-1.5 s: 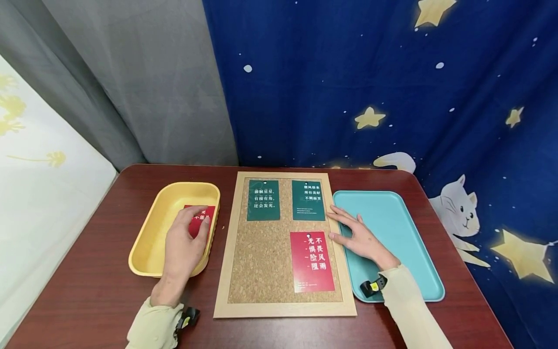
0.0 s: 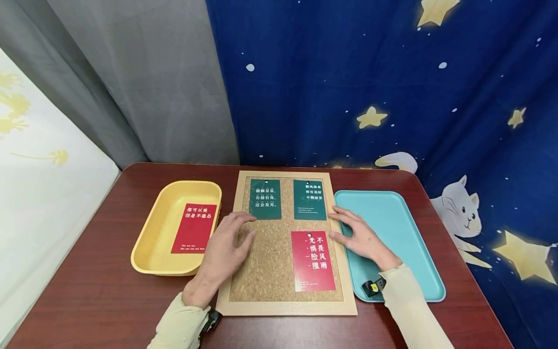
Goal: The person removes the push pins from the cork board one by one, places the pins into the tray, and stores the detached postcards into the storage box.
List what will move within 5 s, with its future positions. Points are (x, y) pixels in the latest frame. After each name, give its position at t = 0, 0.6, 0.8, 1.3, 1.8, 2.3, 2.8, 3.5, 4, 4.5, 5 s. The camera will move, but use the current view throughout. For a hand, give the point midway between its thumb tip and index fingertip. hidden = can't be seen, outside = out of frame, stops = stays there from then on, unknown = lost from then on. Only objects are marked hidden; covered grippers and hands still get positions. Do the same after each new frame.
left hand: (250, 228) (270, 237) (277, 243) (289, 255) (294, 263) (298, 264) unknown
right hand: (325, 224) (328, 221) (327, 221) (324, 223) (323, 224) (318, 226) (313, 230) (308, 235) stops

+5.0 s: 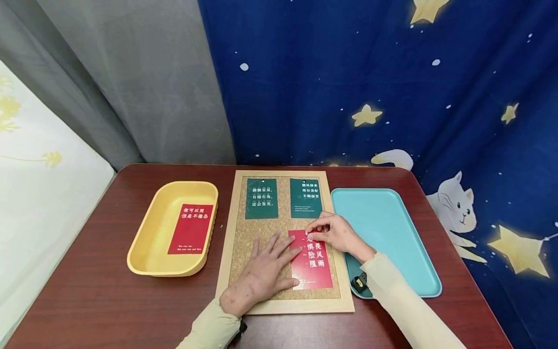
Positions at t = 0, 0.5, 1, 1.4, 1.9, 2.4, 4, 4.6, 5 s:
small metal push pin: (307, 233) (307, 234) (308, 236) (309, 235) (310, 233) (311, 231) (329, 229) (335, 228) (339, 227)
right hand: (302, 235) (302, 236) (303, 237) (304, 237) (305, 235) (307, 233) (325, 229) (331, 228) (336, 227)

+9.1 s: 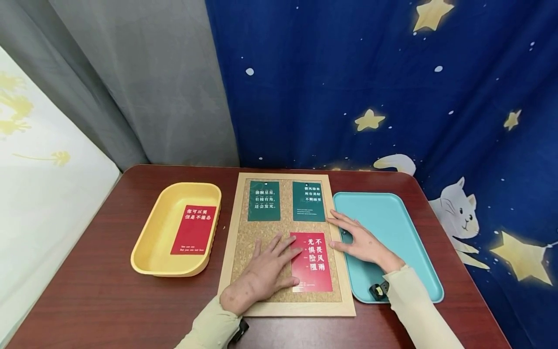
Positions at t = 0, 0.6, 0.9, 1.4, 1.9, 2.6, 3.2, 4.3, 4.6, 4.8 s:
left hand: (296, 265) (290, 253) (290, 253) (291, 249) (293, 248) (292, 250) (292, 251) (291, 243) stops

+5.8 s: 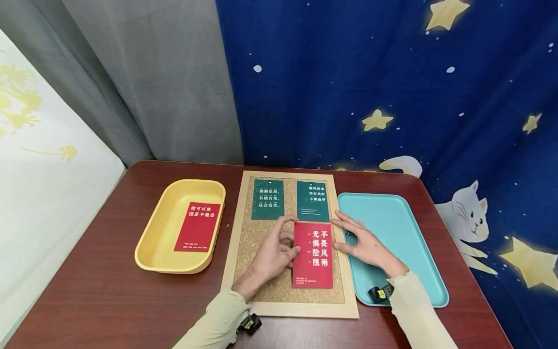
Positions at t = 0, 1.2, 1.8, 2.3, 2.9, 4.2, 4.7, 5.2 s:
red postcard with large vertical white text: (313, 254) (302, 246) (293, 242) (289, 240) (284, 237) (270, 231) (260, 226) (253, 224)
left hand: (294, 236) (284, 224) (276, 218) (271, 216) (264, 214) (247, 210) (237, 207) (229, 205)

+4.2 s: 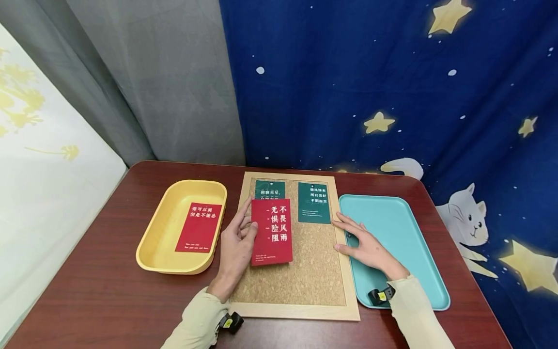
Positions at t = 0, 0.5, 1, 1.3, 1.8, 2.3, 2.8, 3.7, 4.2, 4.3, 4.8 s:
red postcard with large vertical white text: (271, 232) (262, 227) (255, 225) (250, 223) (241, 221) (230, 216) (216, 212) (198, 213) (190, 216) (188, 216) (195, 225)
left hand: (249, 211) (239, 208) (230, 205) (226, 204) (216, 202) (204, 197) (187, 194) (170, 195) (162, 196) (161, 196) (173, 203)

